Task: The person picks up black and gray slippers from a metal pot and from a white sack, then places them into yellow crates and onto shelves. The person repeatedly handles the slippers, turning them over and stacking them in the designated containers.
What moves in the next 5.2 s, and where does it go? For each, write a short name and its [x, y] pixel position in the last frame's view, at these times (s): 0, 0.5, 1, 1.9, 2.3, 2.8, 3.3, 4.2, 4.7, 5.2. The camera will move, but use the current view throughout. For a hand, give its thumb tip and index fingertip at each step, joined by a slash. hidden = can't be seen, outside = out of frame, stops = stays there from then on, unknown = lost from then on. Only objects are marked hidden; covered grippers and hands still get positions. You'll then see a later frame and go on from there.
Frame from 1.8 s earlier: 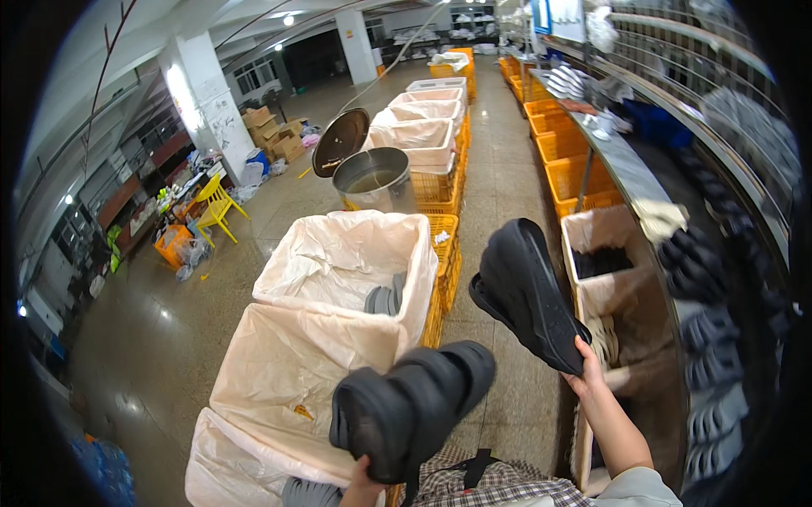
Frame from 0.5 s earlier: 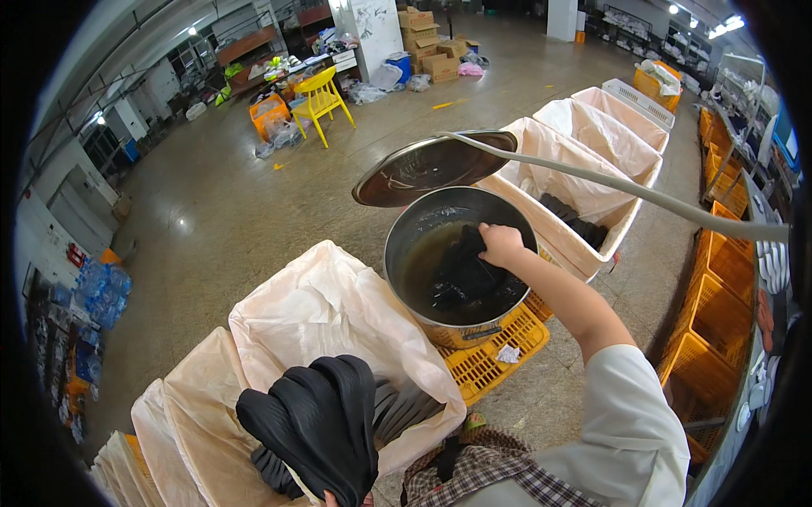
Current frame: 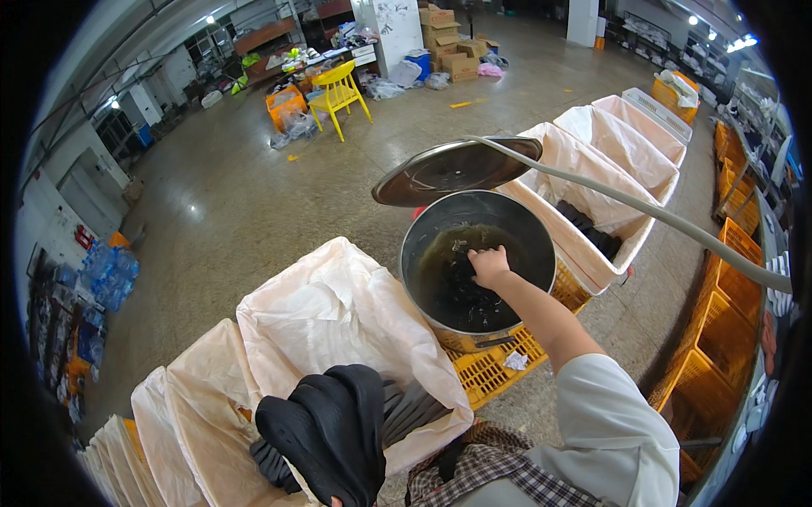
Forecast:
stack of black slipper soles: [467, 286] [500, 251] [535, 234] [635, 396] [605, 459] [596, 457] [593, 493] outside outside outside
stack of black slipper soles: [325, 428] [340, 398] [358, 353] [464, 269] [471, 273] [466, 276] [456, 230] outside outside hidden
left hand: [330, 495]/[345, 485] [316, 458]/[325, 446] [312, 413]/[326, 390] [434, 270]/[422, 247] [449, 276]/[450, 255] [446, 282]/[448, 261] [392, 240]/[404, 214] [520, 416]/[526, 383] outside unknown
right hand: [477, 280]/[476, 258] [522, 245]/[514, 223] [566, 250]/[559, 226] [647, 430]/[645, 434] [604, 491]/[596, 499] [594, 490]/[589, 496] outside outside outside outside

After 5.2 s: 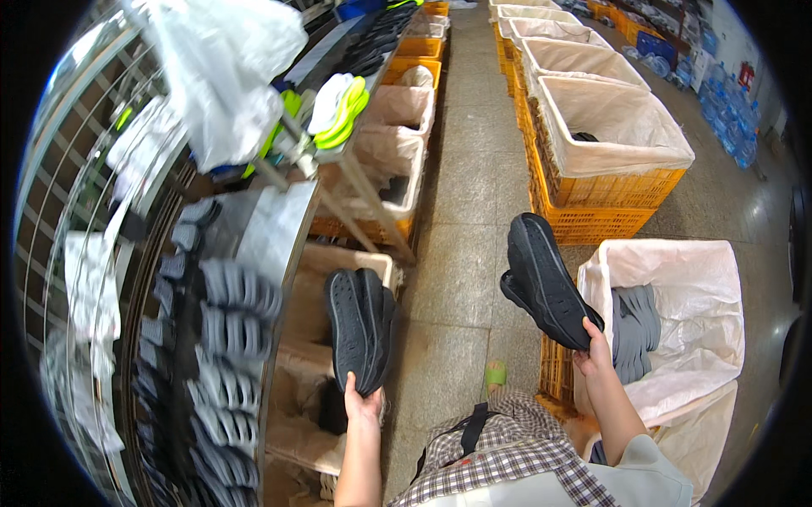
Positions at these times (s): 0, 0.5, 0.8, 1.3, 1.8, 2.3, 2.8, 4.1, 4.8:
stack of black slipper soles: [548, 281] [553, 180] [531, 121] [481, 73] [423, 78] [404, 103] [381, 110] [389, 125] [389, 125]
stack of black slipper soles: [360, 327] [419, 170] [415, 118] [404, 106] [399, 116] [427, 93] [498, 110] [470, 126] [363, 110]
left hand: [346, 372]/[359, 368] [398, 209]/[407, 215] [398, 147]/[402, 158] [394, 126]/[396, 135] [397, 133]/[398, 141] [458, 102]/[467, 114] [517, 100]/[521, 106] [484, 103]/[487, 109] [442, 92]/[445, 100]
right hand: [585, 320]/[582, 321] [588, 218]/[582, 227] [562, 147]/[558, 159] [505, 79]/[507, 86] [431, 72]/[436, 76] [405, 89]/[407, 90] [373, 98]/[363, 93] [445, 94]/[437, 107] [373, 101]/[361, 97]

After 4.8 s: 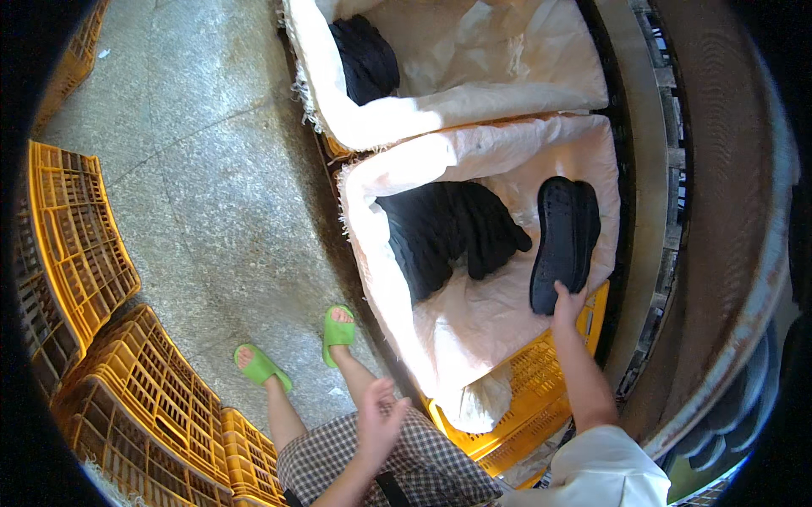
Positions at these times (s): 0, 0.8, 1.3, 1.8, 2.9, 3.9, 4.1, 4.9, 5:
stack of black slipper soles: [563, 243] [506, 208] [519, 207] hidden hidden hidden hidden hidden hidden
bunch of dark gray slipper soles: [773, 144] [773, 144] [773, 144] [773, 144] [705, 134] hidden hidden hidden hidden
left hand: [407, 405]/[385, 385] [357, 393]/[352, 385] [305, 422]/[292, 410] [132, 455]/[121, 413] [108, 275]/[117, 206] unknown
right hand: [557, 280]/[583, 273] [476, 230]/[495, 212] [448, 243]/[461, 224] unknown

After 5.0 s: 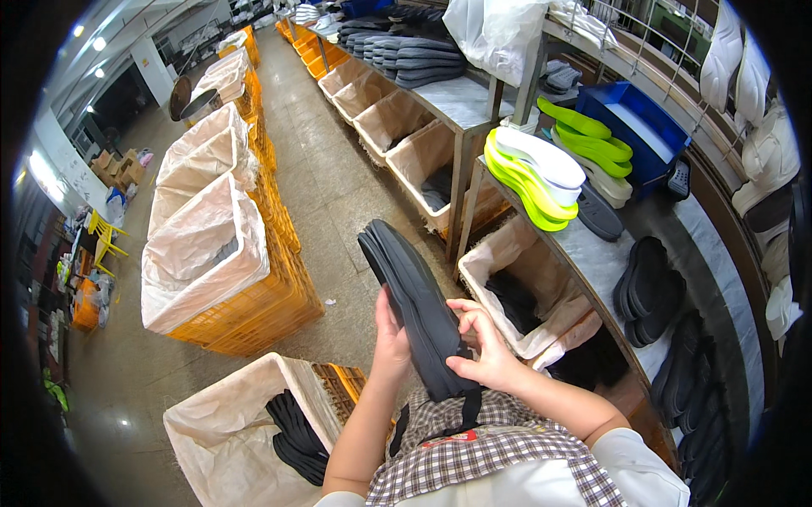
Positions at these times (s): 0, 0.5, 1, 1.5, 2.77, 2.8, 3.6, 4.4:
bunch of dark gray slipper soles: [416, 308] [383, 337] [405, 323] [389, 328] [475, 324] [477, 326] [464, 344] [539, 299]
black slipper sole: [657, 305] [657, 305] [657, 305] [657, 305] [676, 314] [662, 311] [473, 372] [548, 299]
left hand: [411, 313]/[392, 286] [376, 322]/[406, 315] [394, 312]/[413, 310] [376, 315]/[409, 308] [464, 323]/[483, 322] [463, 322]/[482, 321] [466, 385]/[453, 367] [469, 429]/[465, 432]
right hand: [448, 363]/[456, 332] [534, 294]/[501, 274] [482, 344]/[459, 303] [533, 314]/[491, 300] [654, 364]/[665, 338] [640, 371]/[661, 335] [480, 346]/[473, 321] [533, 282]/[539, 272]

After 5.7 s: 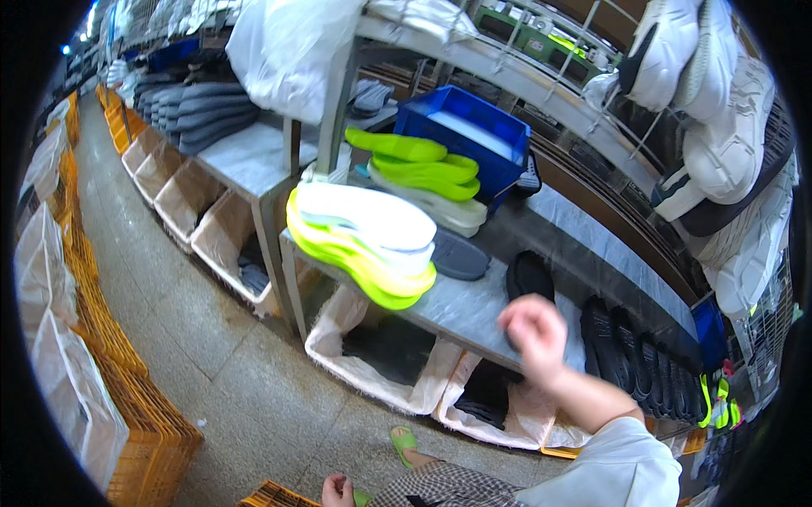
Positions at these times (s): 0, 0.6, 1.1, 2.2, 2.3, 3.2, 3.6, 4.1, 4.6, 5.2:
bunch of dark gray slipper soles: [527, 177] [534, 181] [564, 200] outside [301, 506] outside outside outside outside [342, 501]
left hand: [347, 482]/[342, 478] [394, 453]/[383, 452] [388, 448]/[375, 440] outside/[284, 475] [307, 501]/[297, 471] outside/[277, 498] [291, 501]/[286, 470] outside outside [331, 488]/[343, 467]
right hand: [511, 326]/[507, 321] [530, 186]/[524, 189] [591, 234]/[579, 229] outside outside/[342, 478] [438, 433]/[371, 435] outside/[341, 460] [432, 461]/[364, 448] [438, 462]/[372, 440] outside/[356, 466]

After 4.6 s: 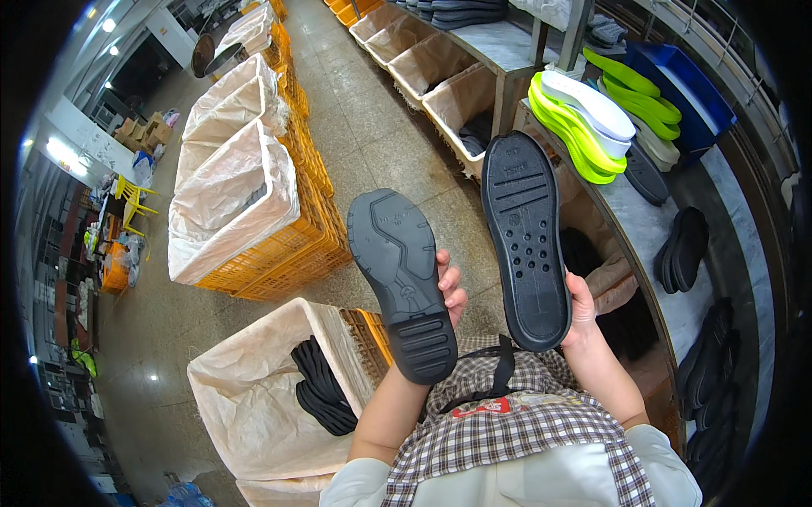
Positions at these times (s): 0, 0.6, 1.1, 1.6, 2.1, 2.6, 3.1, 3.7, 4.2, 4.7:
bunch of dark gray slipper soles: [402, 285] [474, 287] [472, 285] [511, 284] [476, 317] [514, 276] [589, 218] [578, 231] hidden hidden
black slipper sole: [683, 250] [683, 250] [684, 249] [591, 243] [472, 319] [516, 275] [593, 214] hidden hidden hidden
left hand: [402, 272]/[428, 252] [471, 279]/[488, 273] [465, 262]/[486, 264] [503, 269]/[539, 259] [469, 306]/[458, 278] [507, 322]/[484, 285] [463, 382]/[449, 376] [468, 359]/[452, 351] [391, 256]/[376, 251] [332, 173]/[321, 160]
right hand: [569, 275]/[531, 245] [489, 315]/[506, 261] [684, 272]/[698, 274] [603, 331]/[623, 272] [525, 328]/[526, 272] [554, 293]/[553, 264] [602, 234]/[610, 215] [578, 249]/[586, 239] [451, 248]/[449, 240] [383, 132]/[380, 127]

